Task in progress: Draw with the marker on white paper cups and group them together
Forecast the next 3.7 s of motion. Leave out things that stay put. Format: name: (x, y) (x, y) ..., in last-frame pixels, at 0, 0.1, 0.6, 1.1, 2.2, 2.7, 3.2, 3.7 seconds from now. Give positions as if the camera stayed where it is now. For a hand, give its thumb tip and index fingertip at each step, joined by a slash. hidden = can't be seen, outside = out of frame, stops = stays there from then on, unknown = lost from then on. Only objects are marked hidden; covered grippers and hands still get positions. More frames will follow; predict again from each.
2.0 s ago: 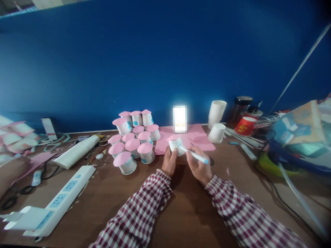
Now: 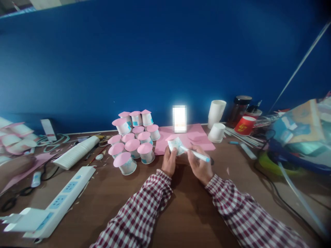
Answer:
white paper cup with pink top: (176, 146) (176, 146) (176, 146) (176, 146) hidden (175, 146) (166, 146) (185, 142)
right hand: (189, 151)/(188, 150) (189, 151)/(188, 150) (190, 151)/(188, 150) (189, 151)/(188, 150) (189, 149)/(186, 144) (191, 149)/(187, 144) (192, 148)/(189, 144) (194, 148)/(191, 143)

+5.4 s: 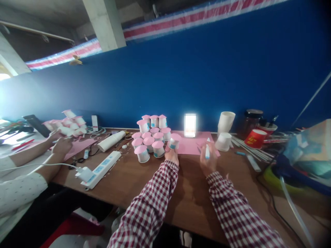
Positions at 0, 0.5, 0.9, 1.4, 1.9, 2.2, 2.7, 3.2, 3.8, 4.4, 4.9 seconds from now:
white marker with blue end: (207, 151) (206, 151) (205, 150) (202, 151) (202, 151) (200, 152) (200, 153) (192, 156) (186, 160) stops
right hand: (204, 147)/(204, 141) (203, 146)/(202, 142) (201, 147)/(201, 142) (197, 148)/(198, 143) (199, 148)/(198, 144) (196, 148)/(195, 145) (194, 150)/(194, 146) (189, 155)/(187, 150) (184, 159)/(181, 154) stops

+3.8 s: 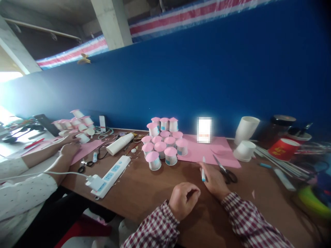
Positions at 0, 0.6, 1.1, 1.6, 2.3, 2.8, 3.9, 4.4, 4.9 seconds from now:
white marker with blue end: (203, 171) (204, 169) (205, 169) (205, 168) (221, 165) (226, 161) (224, 167) (222, 168) (219, 173)
white paper cup with pink top: (146, 141) (146, 141) (146, 141) (139, 138) (203, 158) (209, 152) (198, 154) stops
left hand: (199, 191)/(202, 193) (134, 143)/(135, 141) (147, 146)/(147, 142) (143, 140)/(141, 138) (202, 165)/(199, 153) (206, 160)/(201, 155) (196, 156)/(201, 154) (200, 159)/(202, 156) (203, 160)/(202, 154)
right hand: (201, 170)/(197, 164) (201, 168)/(198, 161) (201, 168)/(198, 161) (201, 168)/(198, 161) (215, 159)/(210, 155) (221, 155)/(219, 151) (218, 160)/(217, 155) (217, 163)/(215, 155) (210, 165)/(210, 162)

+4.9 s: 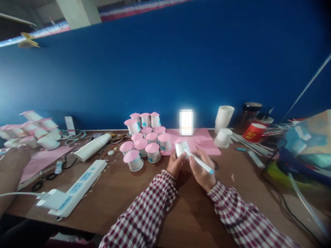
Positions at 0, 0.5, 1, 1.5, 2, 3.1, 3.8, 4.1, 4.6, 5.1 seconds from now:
white marker with blue end: (201, 163) (203, 161) (205, 160) (205, 157) (205, 156) (205, 156) (207, 155) stops
right hand: (191, 157)/(192, 153) (193, 156)/(193, 153) (194, 154)/(193, 153) (195, 153)/(195, 151) stops

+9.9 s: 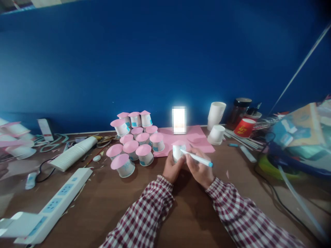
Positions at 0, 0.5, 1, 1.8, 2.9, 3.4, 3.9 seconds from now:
left hand: (185, 155)/(181, 151) (185, 155)/(181, 151) (184, 155)/(181, 151) (184, 155)/(181, 151) (178, 152)/(179, 148) (180, 153)/(180, 149) (181, 154)/(181, 149)

